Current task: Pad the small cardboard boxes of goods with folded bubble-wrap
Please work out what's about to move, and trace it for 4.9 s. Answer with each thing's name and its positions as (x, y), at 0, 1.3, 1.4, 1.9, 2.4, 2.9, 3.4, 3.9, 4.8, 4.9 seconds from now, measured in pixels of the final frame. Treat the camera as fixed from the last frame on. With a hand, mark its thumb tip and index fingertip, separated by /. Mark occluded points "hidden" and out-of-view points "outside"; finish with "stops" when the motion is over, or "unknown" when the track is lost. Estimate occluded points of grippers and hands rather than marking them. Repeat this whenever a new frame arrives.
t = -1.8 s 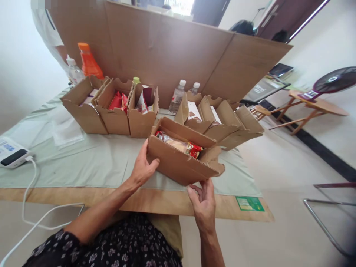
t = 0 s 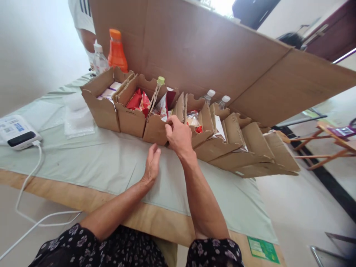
cardboard box with maroon and white pouch: (163, 116) (200, 155) stops
bubble-wrap sheet: hidden hidden hidden hidden (97, 149) (173, 207) (173, 207) (187, 202) (165, 192) (168, 193)
left hand: (158, 148)/(158, 144) (151, 179)/(152, 162) (148, 180)/(151, 164) (142, 189)/(149, 180) unknown
right hand: (167, 128)/(166, 120) (201, 196)/(204, 188) (195, 201)/(196, 193) (98, 136)/(93, 138) (111, 153)/(110, 148) (179, 218)/(184, 200) (193, 228)/(181, 210) (205, 219)/(201, 217) (169, 205)/(169, 192) (181, 211)/(182, 199)

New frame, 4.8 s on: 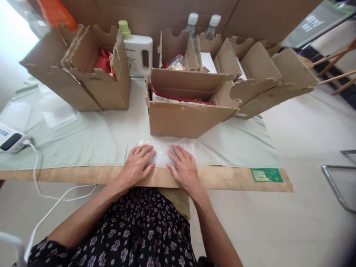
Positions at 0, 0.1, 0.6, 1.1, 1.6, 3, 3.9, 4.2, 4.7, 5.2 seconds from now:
bubble-wrap sheet: (164, 152) (167, 152) (170, 152) (165, 158) (153, 164) (149, 154) (256, 70) (180, 82) (180, 94) (180, 94)
left hand: (151, 162)/(156, 153) (149, 162)/(155, 154) (153, 158)/(158, 152) (138, 155)/(141, 154) (142, 169)/(150, 151) (139, 160)/(137, 149) (155, 124)/(157, 96) (162, 115)/(169, 96) (159, 115)/(158, 83) (167, 129)/(153, 105)
right hand: (171, 162)/(168, 152) (183, 164)/(183, 154) (186, 163)/(186, 155) (182, 164)/(184, 160) (156, 192)/(175, 169) (155, 164)/(152, 160) (240, 97)/(245, 91) (188, 83)/(194, 90) unknown

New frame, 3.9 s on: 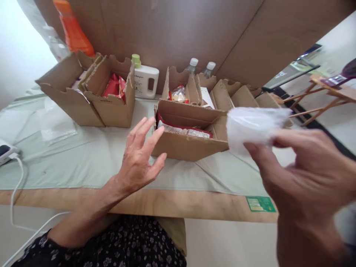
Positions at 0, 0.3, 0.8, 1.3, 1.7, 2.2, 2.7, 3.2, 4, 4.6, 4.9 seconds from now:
cardboard box with maroon and white pouch: (190, 133) (190, 133) (190, 133) (188, 135) (165, 151) (181, 144) (194, 147) (128, 143) (148, 111) (147, 96) (147, 96)
bubble-wrap sheet: (255, 128) (184, 114) (183, 123) (183, 123) (159, 141) (167, 131) (176, 136) (117, 139) (141, 110) (142, 93) (142, 93)
left hand: (161, 152)/(167, 131) (167, 142)/(175, 128) (164, 143)/(168, 119) (169, 154)/(156, 129) (135, 186)/(126, 154) (153, 177)/(140, 143) (161, 182)/(150, 147) (129, 193)/(105, 167) (167, 160)/(153, 136) (136, 169)/(125, 149) (114, 174)/(102, 156)
right hand: (240, 141)/(244, 138) (191, 115)/(195, 122) unknown

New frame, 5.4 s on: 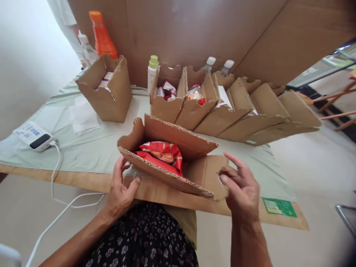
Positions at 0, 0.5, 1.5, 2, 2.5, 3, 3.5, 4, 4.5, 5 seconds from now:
cardboard box with red snack bags: (170, 159) (198, 136) (204, 127) stops
bubble-wrap sheet: (85, 116) (85, 116) (121, 151) (158, 166) (177, 185) (172, 180) (178, 181) (178, 181) (177, 182) (174, 168)
left hand: (136, 174)/(123, 155) (167, 164)/(156, 141) (134, 164)/(136, 164) (159, 191)/(164, 183) (147, 172)/(148, 175) (162, 179)/(167, 163) (172, 181)/(174, 164) (163, 183)/(170, 165) (165, 185)/(171, 166) (155, 180)/(161, 165)
right hand: (219, 176)/(220, 158) (208, 160)/(211, 155) (199, 170)/(196, 165) (173, 175)/(170, 169) (200, 173)/(197, 173) (180, 174)/(180, 160) (188, 175)/(190, 161) (213, 209)/(203, 188) (202, 201)/(196, 197) (198, 182)/(194, 183)

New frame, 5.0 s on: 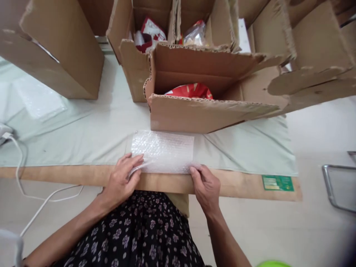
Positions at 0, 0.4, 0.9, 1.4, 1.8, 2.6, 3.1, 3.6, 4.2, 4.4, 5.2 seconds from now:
bubble-wrap sheet: (163, 153) (161, 161) (162, 157) (141, 166) (139, 163) (141, 156) (142, 156) (142, 157) (142, 160) (136, 168) (158, 184)
left hand: (140, 169)/(145, 153) (139, 162)/(137, 141) (139, 151)/(134, 141) (128, 139)/(130, 124) (136, 204)/(142, 188) (128, 173)/(132, 162) (134, 181)/(135, 166) (133, 167)/(138, 157) (126, 162)/(126, 147) (131, 173)/(127, 148) (155, 192)/(161, 167)
right hand: (191, 167)/(187, 168) (190, 164)/(188, 162) (185, 158)/(192, 149) (150, 188)/(157, 164) (152, 185)/(159, 162) (147, 173)/(149, 159) (150, 179)/(142, 173) (149, 179)/(143, 170) (151, 167)/(148, 157) (146, 174)/(142, 164) (167, 184)/(169, 173)

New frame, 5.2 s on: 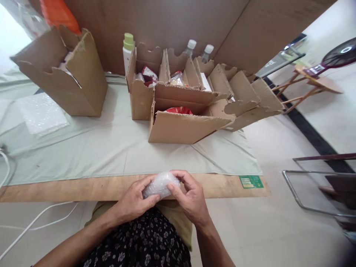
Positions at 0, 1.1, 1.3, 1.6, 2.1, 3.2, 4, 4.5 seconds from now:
cardboard box with red snack bags: (186, 116) (186, 116) (186, 116) (186, 116) (187, 119) (287, 123) (156, 136) (92, 127)
bubble-wrap sheet: (161, 185) (200, 112) (197, 114) (198, 114) (201, 114) (281, 122) (174, 126) (95, 107)
left hand: (158, 196)/(161, 173) (154, 182)/(160, 171) (154, 181)/(160, 169) (153, 176)/(160, 165) (169, 140)/(156, 115) (192, 167)/(169, 121) (135, 178)/(104, 152) (123, 192)/(91, 176)
right hand: (170, 183)/(170, 174) (204, 113)/(207, 110) (196, 118)/(198, 120) (203, 112)/(205, 110) (203, 130)/(204, 123) (280, 173)/(291, 148) (181, 152)/(186, 139) (120, 122)/(123, 105)

